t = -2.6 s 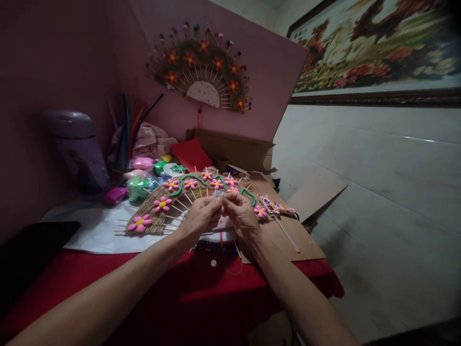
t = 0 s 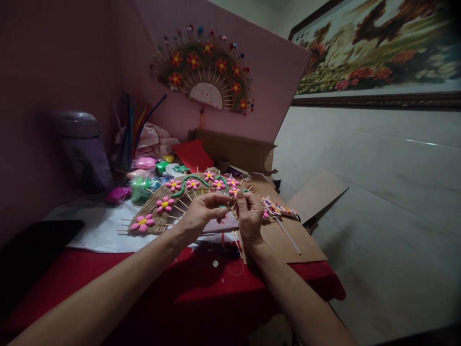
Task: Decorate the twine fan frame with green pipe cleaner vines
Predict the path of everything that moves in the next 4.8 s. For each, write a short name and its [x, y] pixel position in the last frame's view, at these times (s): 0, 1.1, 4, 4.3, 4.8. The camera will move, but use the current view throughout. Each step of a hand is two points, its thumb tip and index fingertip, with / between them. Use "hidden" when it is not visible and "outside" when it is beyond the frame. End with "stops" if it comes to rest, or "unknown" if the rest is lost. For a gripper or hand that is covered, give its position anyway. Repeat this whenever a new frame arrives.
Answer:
left hand: [233, 210]/[231, 202] [220, 190]/[216, 207] [213, 193]/[225, 178] [204, 178]/[216, 169] unknown
right hand: [239, 193]/[237, 204] [237, 196]/[235, 206] [223, 163]/[224, 155] [207, 186]/[213, 163] [198, 202]/[203, 170]

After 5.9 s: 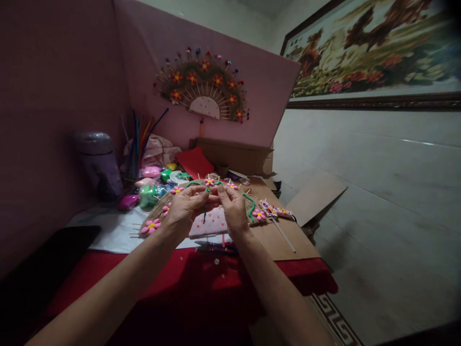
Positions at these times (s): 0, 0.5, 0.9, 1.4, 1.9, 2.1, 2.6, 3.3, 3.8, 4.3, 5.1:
short green vine strip: [205, 208] [210, 207] [212, 210] [211, 210] [210, 196] [206, 207] [208, 209] [211, 214] [218, 217] [206, 223] [186, 216]
left hand: [214, 191]/[208, 189] [213, 191]/[214, 185] [213, 209]/[213, 190] [211, 200]/[216, 192] [211, 195]/[212, 199] [211, 198]/[211, 204] [211, 198]/[214, 207] [213, 198]/[220, 203] [217, 207]/[226, 208] [216, 199]/[223, 205] [190, 193]/[193, 192]
right hand: [219, 185]/[211, 191] [211, 188]/[212, 191] [207, 188]/[209, 191] [212, 185]/[216, 182] [219, 186]/[214, 188] [219, 188]/[216, 188] [216, 194]/[216, 200] [219, 191]/[220, 197] [222, 185]/[224, 195] [217, 195]/[216, 198] [282, 211]/[277, 201]

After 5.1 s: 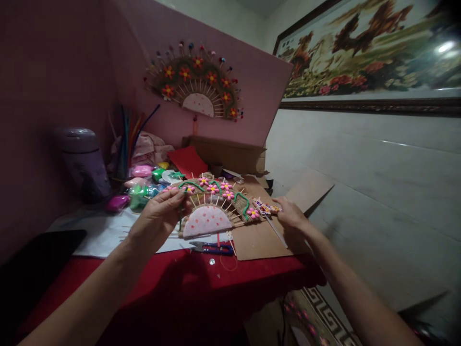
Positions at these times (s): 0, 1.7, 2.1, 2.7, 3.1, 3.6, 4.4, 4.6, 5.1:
short green vine strip: [180, 217] [133, 217] [157, 206] [154, 207] [146, 208] [142, 205] stops
patterned hot glue gun: [267, 208] [300, 231] [216, 196] [201, 189] [197, 189] [194, 190] [192, 189] [190, 189] [185, 191]
twine fan with pink flowers: [202, 204] [202, 204] [215, 205] stops
left hand: [185, 194]/[187, 192] [132, 195]/[133, 192] [160, 187]/[159, 189] [150, 192]/[152, 192] [138, 186]/[140, 185] [135, 187]/[136, 185] stops
right hand: [275, 209]/[270, 200] [284, 243]/[290, 265] [210, 206]/[218, 217] [197, 200]/[203, 209] [196, 199]/[202, 207] [195, 199]/[201, 207] [193, 199]/[198, 205] [191, 200]/[197, 206] [189, 202]/[195, 207]

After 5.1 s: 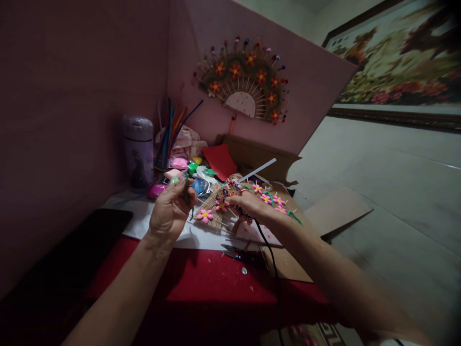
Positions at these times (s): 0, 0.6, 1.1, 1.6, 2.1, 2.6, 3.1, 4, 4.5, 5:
right hand: [228, 202]/[235, 208] [225, 201]/[232, 209] [225, 202]/[233, 209] [223, 204]/[231, 210] [221, 207]/[232, 212] [223, 211]/[235, 219] [222, 206]/[232, 213] [221, 209]/[232, 217] [221, 212]/[232, 221] [224, 213]/[235, 218]

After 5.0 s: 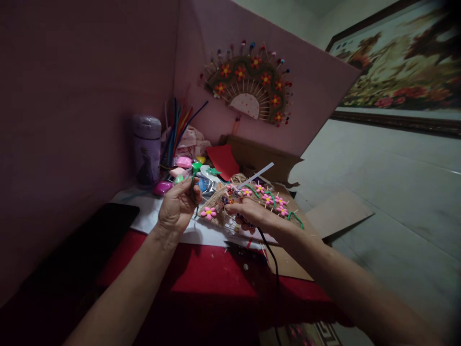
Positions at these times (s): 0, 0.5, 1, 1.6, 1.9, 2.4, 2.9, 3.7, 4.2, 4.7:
patterned hot glue gun: [232, 195] [231, 196] [231, 196] [233, 200] [236, 202] [238, 206] [240, 209] [238, 207] [237, 207] [243, 209]
right hand: [227, 210]/[238, 215] [225, 207]/[234, 217] [226, 208]/[235, 217] [228, 211]/[237, 219] [230, 213]/[238, 221] [231, 216]/[241, 228] [235, 221]/[244, 231] [231, 216]/[239, 227] [230, 216]/[242, 228] [236, 221]/[244, 232]

